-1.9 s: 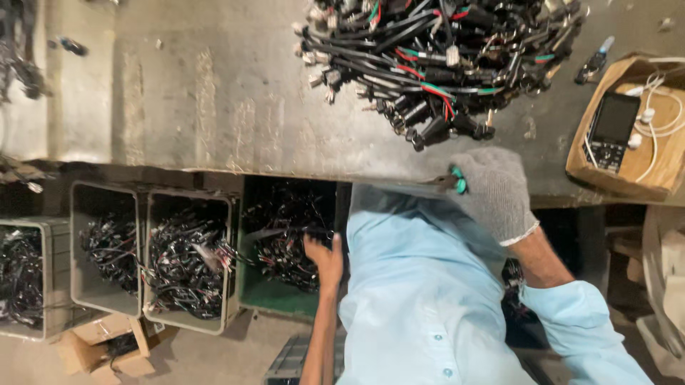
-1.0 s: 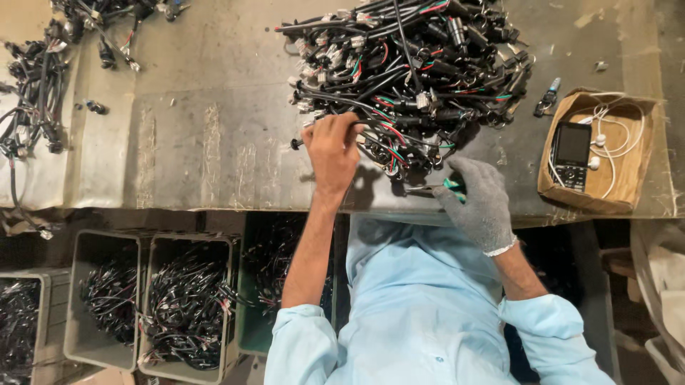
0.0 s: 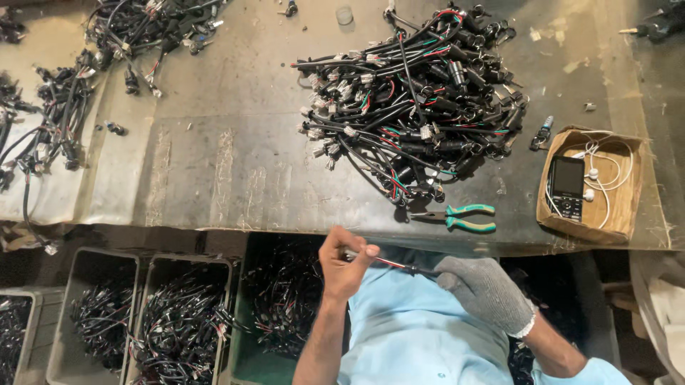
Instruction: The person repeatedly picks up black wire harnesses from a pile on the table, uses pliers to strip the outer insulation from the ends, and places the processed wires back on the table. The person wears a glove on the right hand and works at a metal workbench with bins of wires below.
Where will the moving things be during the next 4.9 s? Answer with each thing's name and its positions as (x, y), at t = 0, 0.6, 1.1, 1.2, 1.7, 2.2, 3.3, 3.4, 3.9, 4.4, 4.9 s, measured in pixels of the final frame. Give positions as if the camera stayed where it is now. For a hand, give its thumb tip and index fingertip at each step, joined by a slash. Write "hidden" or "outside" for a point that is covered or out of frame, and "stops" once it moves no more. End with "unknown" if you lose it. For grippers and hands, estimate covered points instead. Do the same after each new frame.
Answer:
green-handled pliers: (454, 218) (454, 218) (454, 218) (454, 218) (454, 218) (454, 218) (462, 276) (451, 283) (448, 285) stops
black wire harness with red and green leads: (412, 269) (447, 233) (466, 227) (469, 225) (470, 227) (455, 228) (450, 240) (457, 242) (476, 259) (480, 260) (465, 242)
left hand: (381, 245)/(362, 251) (409, 274)/(409, 259) (419, 272)/(420, 263) (420, 269)/(421, 260) (427, 273)/(426, 259) (418, 266)/(425, 256) (423, 287)/(413, 266) (423, 288)/(414, 270) (417, 294)/(422, 281) (413, 289)/(428, 283) (425, 285)/(416, 269)
right hand: (438, 279)/(436, 270) (440, 268)/(429, 259) (421, 274)/(428, 264) (420, 277)/(428, 263) (433, 271)/(435, 264) (430, 269)/(433, 255) (447, 285)/(454, 271) (438, 291)/(443, 282) (447, 292)/(441, 273) (449, 291)/(443, 274) (436, 294)/(448, 284)

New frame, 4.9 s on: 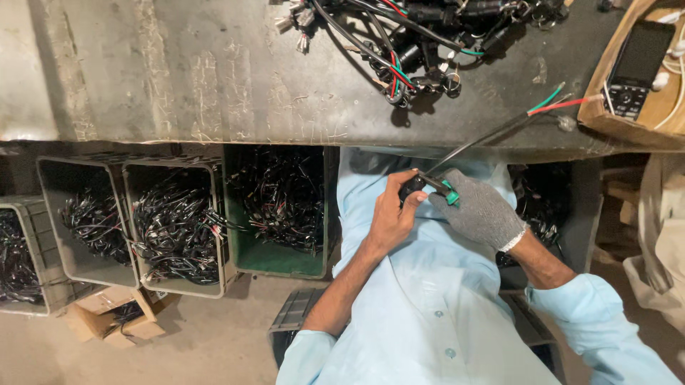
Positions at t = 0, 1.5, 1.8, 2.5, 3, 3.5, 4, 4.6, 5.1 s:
green-handled pliers: (445, 190) (438, 191) (434, 189) (438, 186) (439, 186) (449, 190) (435, 181) (476, 103) (493, 106)
black wire harness with red and green leads: (476, 141) (465, 130) (461, 127) (468, 145) (460, 123) (491, 147) (459, 114) hidden hidden
left hand: (423, 193)/(413, 174) (406, 186)/(409, 165) (404, 183)/(407, 161) (408, 190)/(409, 175) (420, 183)/(409, 162) (419, 194)/(425, 179) (415, 178)/(400, 159) (315, 123)/(288, 104) (428, 58)/(447, 44)
right hand: (435, 200)/(448, 189) (424, 199)/(438, 189) (421, 198)/(431, 189) (427, 194)/(424, 177) (427, 198)/(437, 186) (436, 194)/(435, 179) (419, 190)/(429, 177) (453, 120)/(479, 83) (513, 139)/(547, 109)

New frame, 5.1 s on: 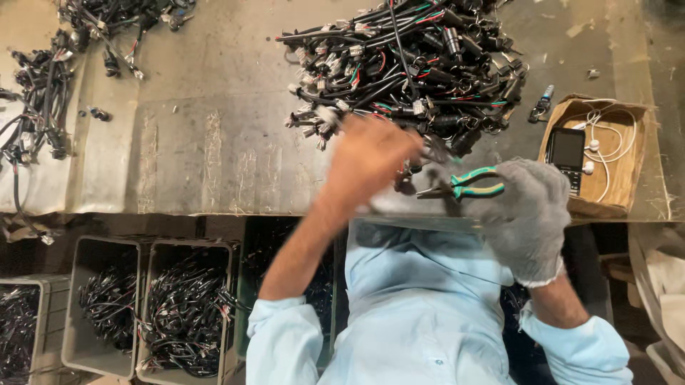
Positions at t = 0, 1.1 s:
black wire harness with white connector: (380, 134) (408, 211)
left hand: (405, 153)/(415, 144) (358, 224)/(347, 194)
right hand: (473, 206)/(490, 184) (434, 243)/(429, 243)

